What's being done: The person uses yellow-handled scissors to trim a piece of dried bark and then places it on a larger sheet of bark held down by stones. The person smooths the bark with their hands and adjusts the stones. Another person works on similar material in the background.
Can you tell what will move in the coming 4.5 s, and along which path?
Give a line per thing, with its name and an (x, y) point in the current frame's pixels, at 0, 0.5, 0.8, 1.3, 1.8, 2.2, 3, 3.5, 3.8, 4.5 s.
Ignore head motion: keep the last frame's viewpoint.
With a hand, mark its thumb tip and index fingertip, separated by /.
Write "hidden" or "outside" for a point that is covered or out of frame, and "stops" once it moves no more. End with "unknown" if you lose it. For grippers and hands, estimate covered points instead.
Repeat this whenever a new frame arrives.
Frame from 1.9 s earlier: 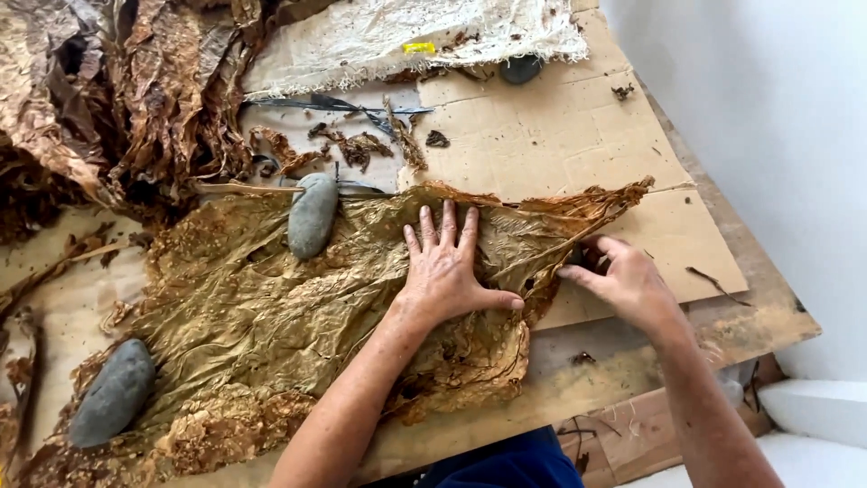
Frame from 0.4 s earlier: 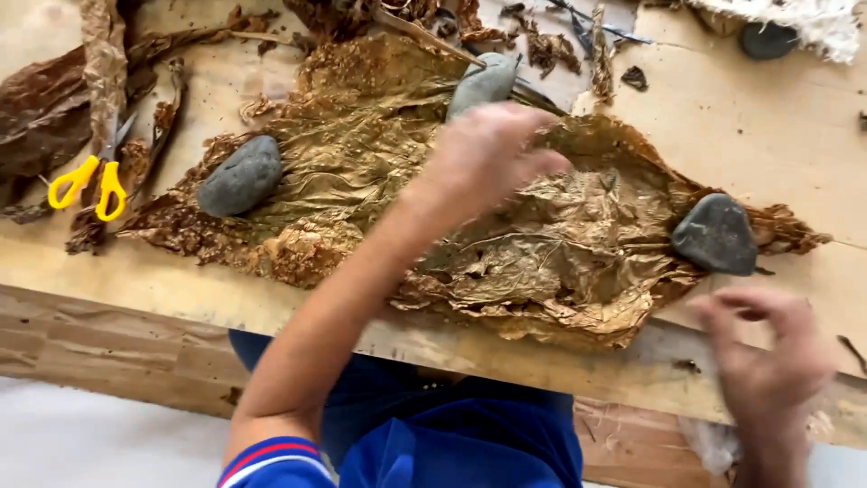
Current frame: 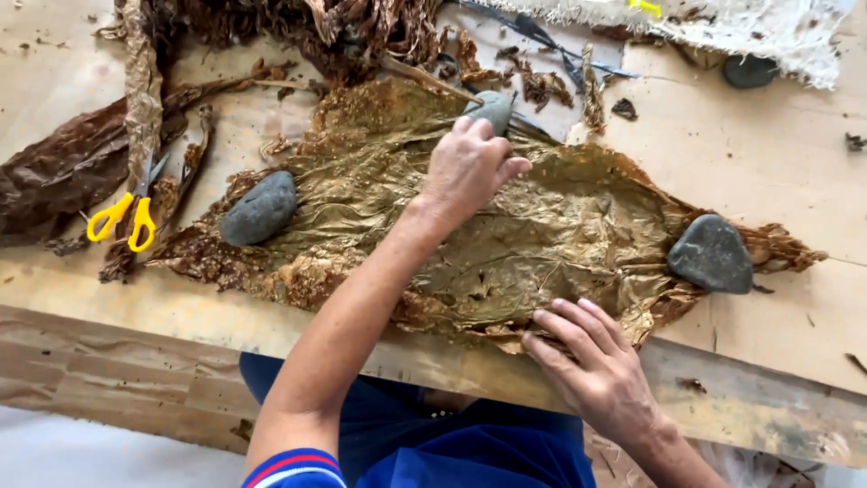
large golden-brown dried leaf: (542, 251) (552, 242) (546, 239) (534, 248) (528, 256) (521, 241) (557, 205) (563, 179) (548, 207) (541, 195)
left hand: (531, 170)/(498, 164) (550, 129)/(523, 118) (552, 124)/(524, 114) (467, 183)/(435, 182) (444, 149)/(437, 151) (454, 107)/(450, 93) (492, 138)/(473, 90) (535, 143)/(520, 138) (511, 142)/(501, 140) (501, 152)/(485, 144)
right hand: (533, 353)/(525, 338) (556, 411)/(536, 389) (550, 422)/(525, 398) (479, 380)/(474, 340) (493, 389)/(480, 359) (480, 412)/(479, 371) (538, 110)/(545, 121) (555, 143)/(557, 139) (543, 130)/(551, 138) (545, 133)/(568, 152)

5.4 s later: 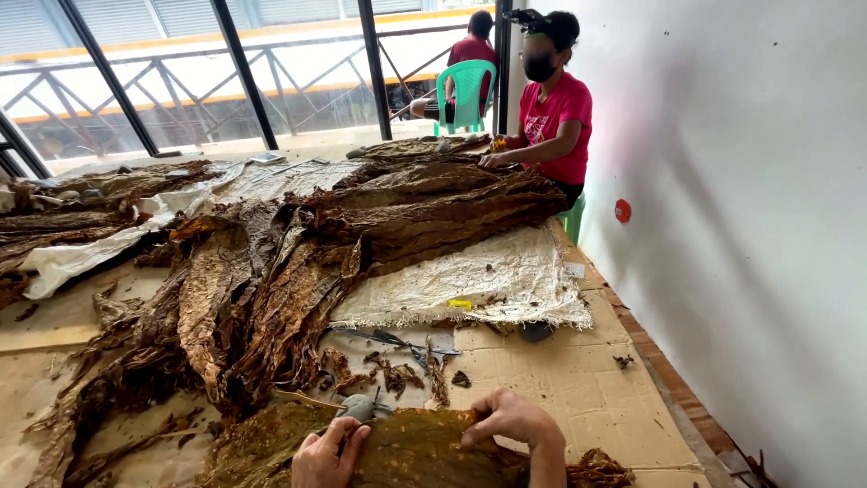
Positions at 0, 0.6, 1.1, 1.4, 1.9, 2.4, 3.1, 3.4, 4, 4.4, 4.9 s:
large golden-brown dried leaf: (420, 454) (443, 449) (445, 438) (442, 457) outside outside outside outside outside outside outside
left hand: (366, 429)/(357, 425) (408, 426)/(390, 385) (428, 426)/(415, 425) (434, 423)/(417, 414) (321, 454)/(316, 445) outside outside outside outside outside outside
right hand: (463, 444)/(475, 438) (455, 429)/(455, 424) (451, 429)/(454, 426) (439, 435)/(441, 428) (447, 448)/(450, 427) outside/(300, 459) (304, 468)/(306, 458) (309, 435)/(308, 426) (316, 410)/(322, 406) (316, 402)/(321, 406) (307, 415)/(323, 413)

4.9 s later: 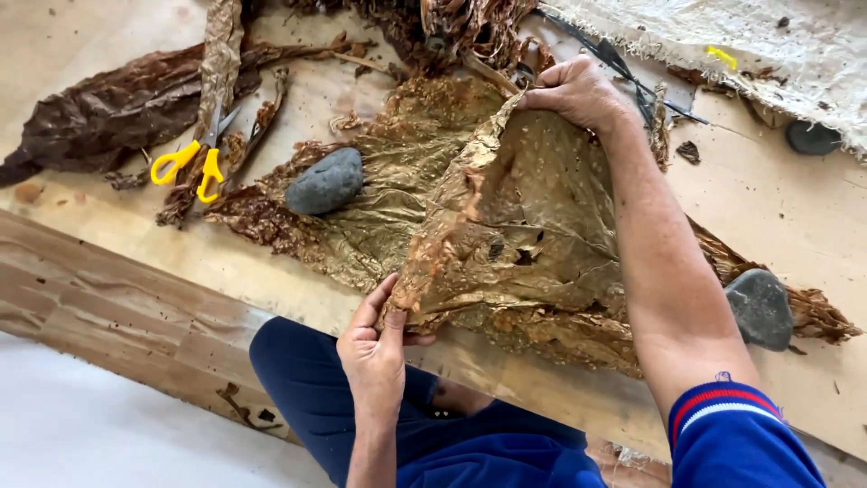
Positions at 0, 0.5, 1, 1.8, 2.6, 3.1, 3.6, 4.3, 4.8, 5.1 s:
large golden-brown dried leaf: (542, 230) (529, 238) (512, 229) (488, 237) (490, 238) (485, 232) (505, 229) (509, 235) (526, 246) (526, 249)
left hand: (402, 307)/(395, 277) (408, 273)/(364, 252) (383, 255)/(377, 267) (356, 198)/(355, 189) (347, 168)/(345, 159) (333, 173)/(334, 164) (336, 178)/(335, 176) (353, 176)/(336, 169) (337, 200)/(315, 191) (326, 137)/(308, 131)
right hand: (515, 106)/(533, 112) (502, 154)/(504, 101) (406, 159)/(425, 150) (395, 151)/(409, 133) (409, 156)/(420, 150) (419, 74)/(426, 51) (443, 131)/(447, 133) (438, 113)/(472, 117) (599, 182)/(580, 179) (603, 192)/(594, 194)

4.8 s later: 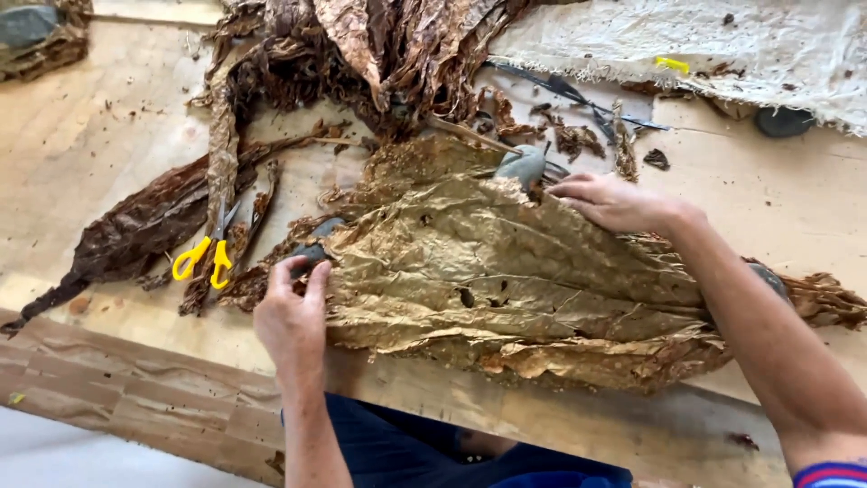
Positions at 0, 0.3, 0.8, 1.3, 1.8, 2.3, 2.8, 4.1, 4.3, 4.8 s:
large golden-brown dried leaf: (508, 278) (508, 281) (536, 271) (521, 267) (523, 277) (544, 275) (517, 269) (503, 280) (501, 283) (511, 276)
light grey oblong stone: (520, 168) (520, 168) (521, 161) (502, 92) (501, 223) (490, 209) stops
left hand: (327, 266)/(307, 262) (304, 217)/(289, 215) (535, 187)/(501, 170) (526, 129)/(476, 90) (501, 249)/(511, 197) (456, 291)/(445, 215) (445, 339)/(432, 309) (409, 354)/(401, 319) (427, 333)/(423, 304) (442, 336)/(434, 329)
right hand: (563, 206)/(549, 206) (567, 215)/(565, 217) (586, 200)/(592, 176) (577, 188)/(575, 174) (578, 186)/(577, 171) (644, 204)/(640, 200) (586, 382)/(580, 330) (496, 363)/(462, 305) (504, 364)/(465, 308) (460, 310)/(428, 282)

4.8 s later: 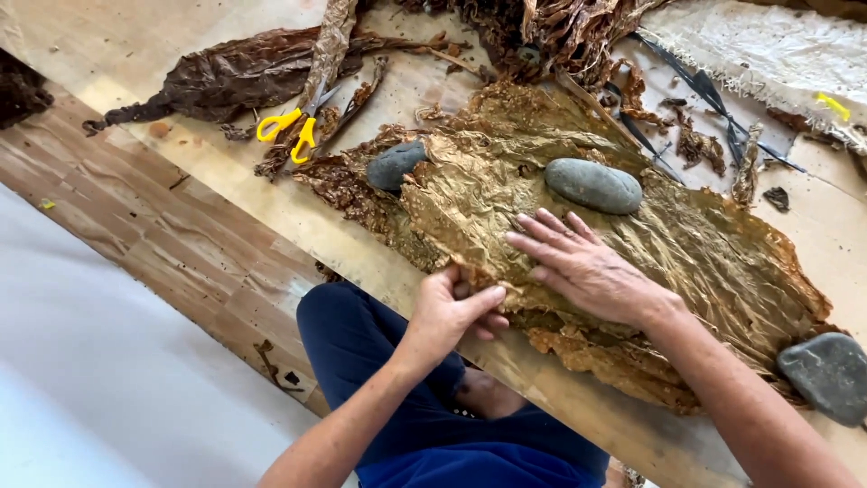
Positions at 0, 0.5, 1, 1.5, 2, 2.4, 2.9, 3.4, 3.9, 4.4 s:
large golden-brown dried leaf: (596, 258) (593, 264) (595, 254) (591, 260) (583, 264) (569, 263) (581, 256) (581, 256) (585, 256) (592, 264)
left hand: (509, 289)/(497, 280) (495, 333)/(482, 300) (485, 349)/(452, 299) (404, 252)/(392, 235) (416, 211)/(398, 206) (399, 227)/(377, 216) (492, 216)/(487, 170) (508, 273)/(508, 191) (506, 279)/(509, 191) (507, 284)/(512, 196)
right hand: (531, 271)/(507, 233) (501, 290)/(478, 243) (459, 299)/(438, 219) (448, 321)/(425, 230) (447, 308)/(427, 208) (441, 306)/(419, 211) (436, 297)/(428, 201) (649, 342)/(657, 321) (621, 367)/(631, 348) (607, 409)/(624, 388)

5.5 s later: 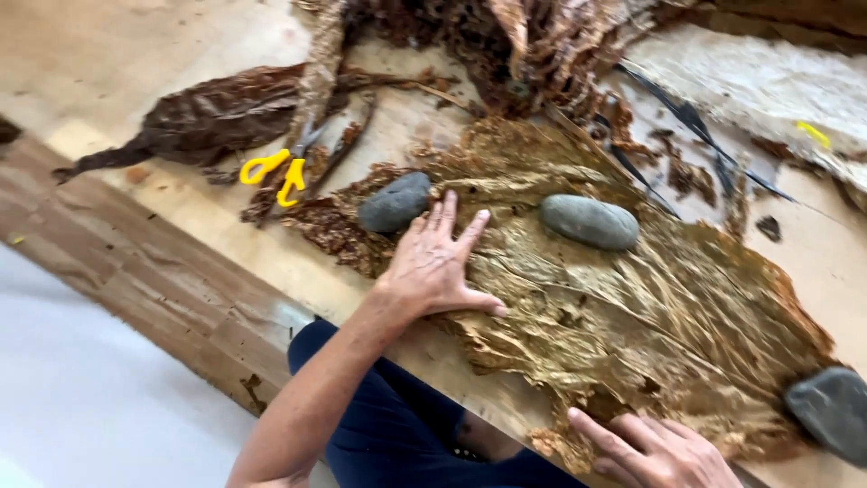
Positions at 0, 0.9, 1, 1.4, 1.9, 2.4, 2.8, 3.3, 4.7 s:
large golden-brown dried leaf: (596, 305) (604, 300) (604, 300) (604, 300) (604, 300) (614, 306) (595, 302) (602, 305) (602, 305)
dark grey oval stone: (396, 202) (393, 184) (374, 160) (451, 194) (433, 204) stops
left hand: (503, 318)/(484, 209) (404, 209)/(379, 153) (385, 189)/(361, 134) (451, 232)/(456, 177) (564, 472)/(603, 404) (618, 469)/(676, 471) outside outside/(649, 480) (575, 388)/(601, 338)
right hand: (597, 456)/(578, 409) (600, 453)/(541, 369) (598, 453)/(542, 368) (598, 456)/(541, 363) outside/(683, 452) outside/(695, 473) outside/(718, 481) (614, 420)/(596, 370) (531, 431)/(514, 353)

